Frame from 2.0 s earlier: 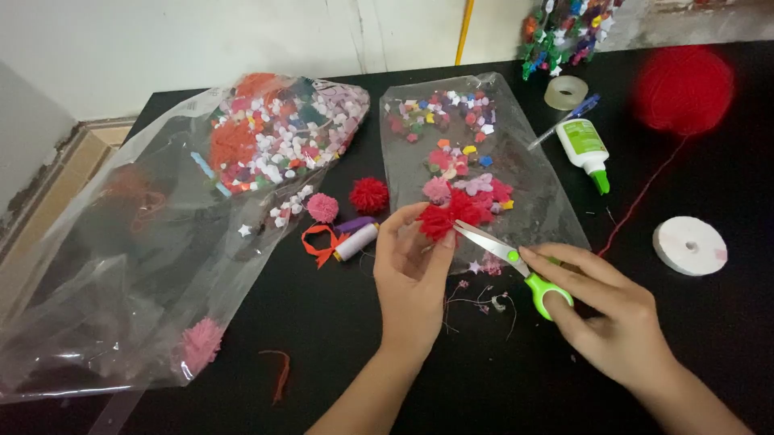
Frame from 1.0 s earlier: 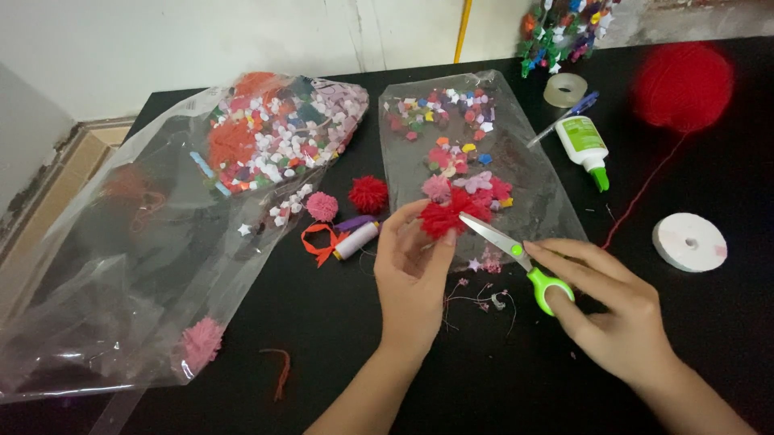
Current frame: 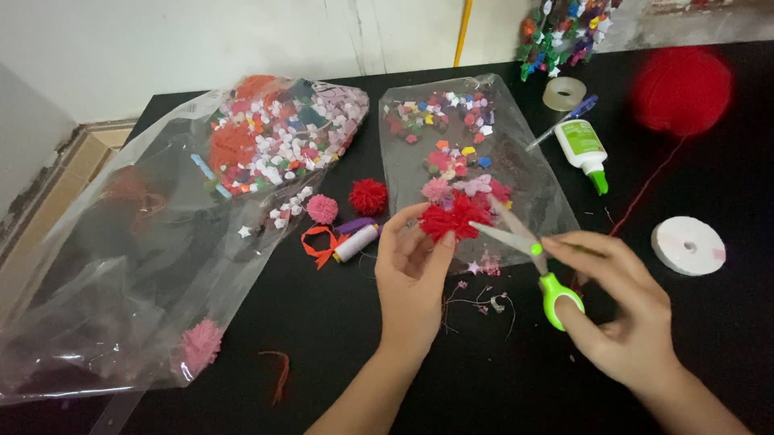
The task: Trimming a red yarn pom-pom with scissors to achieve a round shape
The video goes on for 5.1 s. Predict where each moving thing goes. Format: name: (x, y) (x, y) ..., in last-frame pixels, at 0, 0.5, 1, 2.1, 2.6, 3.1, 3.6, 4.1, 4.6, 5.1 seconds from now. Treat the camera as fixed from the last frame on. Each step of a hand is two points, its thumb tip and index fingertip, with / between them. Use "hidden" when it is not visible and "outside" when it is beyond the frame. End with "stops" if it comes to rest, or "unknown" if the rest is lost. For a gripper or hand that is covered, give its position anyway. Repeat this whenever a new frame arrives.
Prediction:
red yarn pom-pom: (453, 217) (443, 217) (443, 217) (450, 218) (446, 223) (441, 224) (439, 227) (444, 226) (445, 220) (443, 229)
green-handled scissors: (539, 256) (516, 263) (517, 261) (523, 256) (533, 252) (529, 255) (574, 226) (543, 244) (543, 271) (533, 277)
left hand: (451, 238)/(430, 210) (447, 238)/(426, 208) (447, 239)/(426, 209) (450, 239)/(429, 210) (437, 228)/(420, 209) (428, 229)/(410, 212) (425, 228)/(414, 210) (431, 234)/(416, 211) (434, 231)/(434, 212) (455, 245)/(434, 232)
right hand: (559, 291)/(549, 249) (546, 295)/(529, 259) (551, 291)/(530, 260) (555, 286)/(536, 252) (562, 283)/(547, 251) (555, 287)/(539, 253) (589, 266)/(587, 220) (560, 281)/(551, 238) (531, 312)/(536, 245) (566, 297)/(511, 270)

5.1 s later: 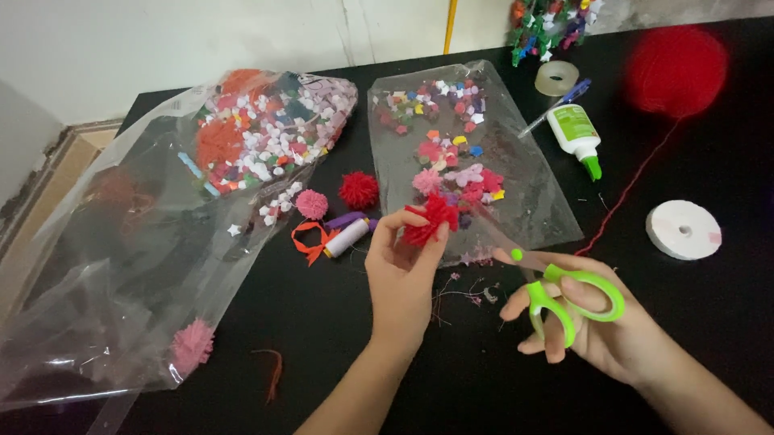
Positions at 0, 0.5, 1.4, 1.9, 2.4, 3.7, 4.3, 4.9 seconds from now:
green-handled scissors: (526, 265) (523, 268) (522, 271) (519, 275) (522, 277) (526, 282) stops
right hand: (559, 284)/(504, 258) (558, 283)/(506, 267) (551, 289)/(499, 266) (548, 300)/(509, 274) (557, 300)/(510, 274) (571, 305)/(510, 281) (571, 310)/(508, 280) (566, 319)/(504, 283)

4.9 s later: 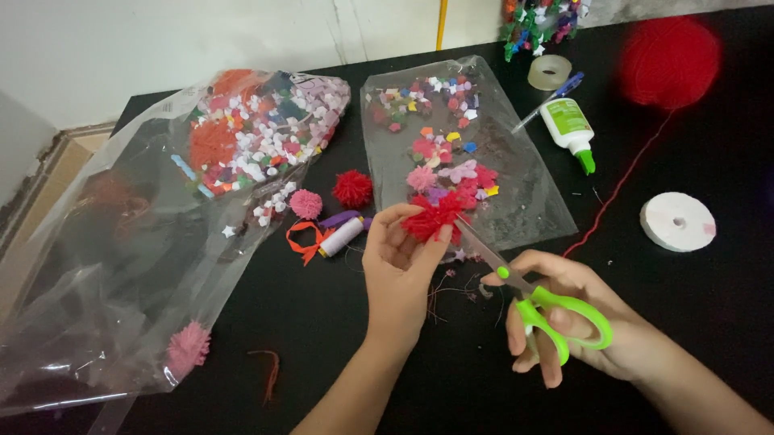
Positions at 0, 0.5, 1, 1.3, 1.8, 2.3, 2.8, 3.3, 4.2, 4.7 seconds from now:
right hand: (557, 315)/(497, 280) (558, 311)/(499, 284) (553, 319)/(494, 286) (551, 312)/(496, 283) (549, 315)/(494, 283) (543, 324)/(494, 287) (555, 321)/(496, 293) (548, 324)/(495, 292) (556, 323)/(497, 291) (557, 303)/(502, 269)

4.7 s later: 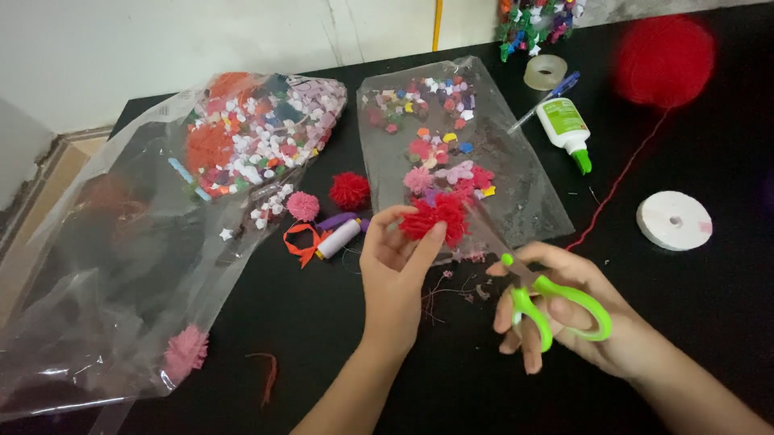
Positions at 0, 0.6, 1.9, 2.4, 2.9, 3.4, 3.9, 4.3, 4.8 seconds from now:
red yarn pom-pom: (435, 217) (434, 218) (433, 220) (430, 216) (423, 221) (423, 225) stops
green-handled scissors: (516, 269) (516, 278) (509, 277) (505, 285) (508, 277) (501, 286) stops
left hand: (439, 228)/(417, 212) (440, 230)/(419, 211) (444, 238)/(419, 210) (441, 236)/(417, 209) (423, 220)/(415, 212) (417, 218)/(422, 213) (416, 216)/(422, 226) (411, 216)/(422, 220) (412, 216)/(423, 229)
right hand: (551, 304)/(498, 270) (562, 310)/(503, 281) (548, 308)/(494, 286) (545, 329)/(493, 297) (527, 320)/(496, 287) (523, 332)/(493, 294) (510, 335)/(495, 300) (510, 341)/(500, 302) (507, 339)/(493, 302)

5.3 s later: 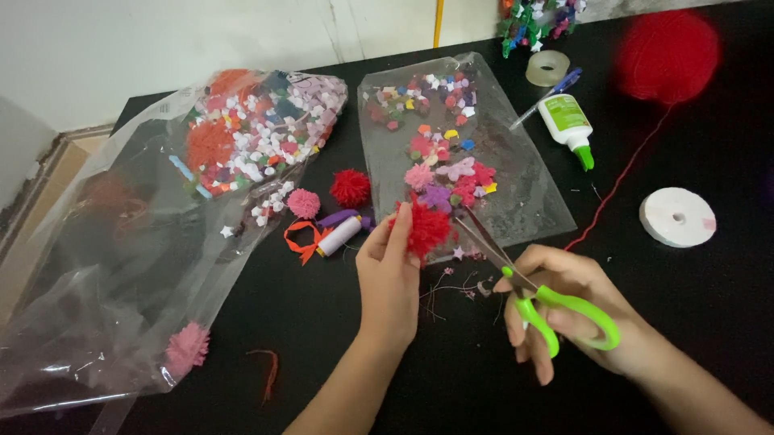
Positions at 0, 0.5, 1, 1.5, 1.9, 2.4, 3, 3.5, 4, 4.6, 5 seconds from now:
red yarn pom-pom: (421, 228) (425, 249) (428, 251) (427, 249) (423, 247) (436, 248) (468, 231) (495, 262) (506, 257) stops
green-handled scissors: (515, 279) (521, 295) (514, 301) (510, 304) (512, 305) (514, 336) (535, 245) (572, 239) (586, 227) (575, 235) (578, 236)
left hand: (404, 212)/(420, 209) (421, 227)/(432, 228) (426, 229)/(440, 228) (420, 228)/(434, 226) (419, 227)/(429, 225) (429, 227)/(434, 224) (455, 242)/(446, 224) (501, 272)/(485, 228) (483, 251)/(466, 220) (488, 255)/(478, 238) (501, 272)/(482, 235)
right hand: (547, 315)/(503, 292) (571, 321)/(505, 310) (562, 330)/(498, 314) (559, 335)/(501, 322) (554, 339)/(501, 324) (574, 365)/(502, 354) (510, 296)/(517, 243) (526, 276)/(556, 245) (531, 258)/(565, 237) (522, 267)/(556, 244) (524, 266)/(560, 248)

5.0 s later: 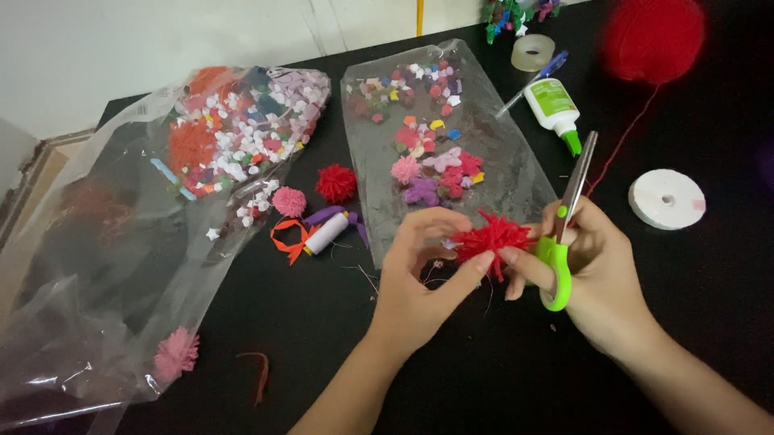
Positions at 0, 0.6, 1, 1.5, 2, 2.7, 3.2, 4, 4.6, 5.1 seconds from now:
red yarn pom-pom: (492, 243) (486, 242) (483, 236) (487, 243) (479, 237) (478, 239) (475, 238) (432, 203) (436, 207) (438, 208)
green-handled scissors: (561, 222) (558, 221) (576, 205) (603, 205) (598, 204) (574, 217) (592, 207) (518, 267) stops
left hand: (483, 263)/(463, 226) (492, 268)/(475, 218) (477, 251)/(469, 221) (479, 261)/(469, 227) (471, 249)/(461, 209) (470, 251)/(460, 213) (465, 247)/(456, 216) (423, 219)/(406, 194) stops
right hand: (508, 256)/(545, 235) (506, 263)/(535, 228) (522, 230)/(552, 214) (535, 230)/(585, 210) (535, 232)/(577, 211) (521, 245)/(551, 221) (535, 235)/(569, 213) (499, 309)/(506, 295) (493, 310)/(510, 304) (489, 313)/(509, 299)

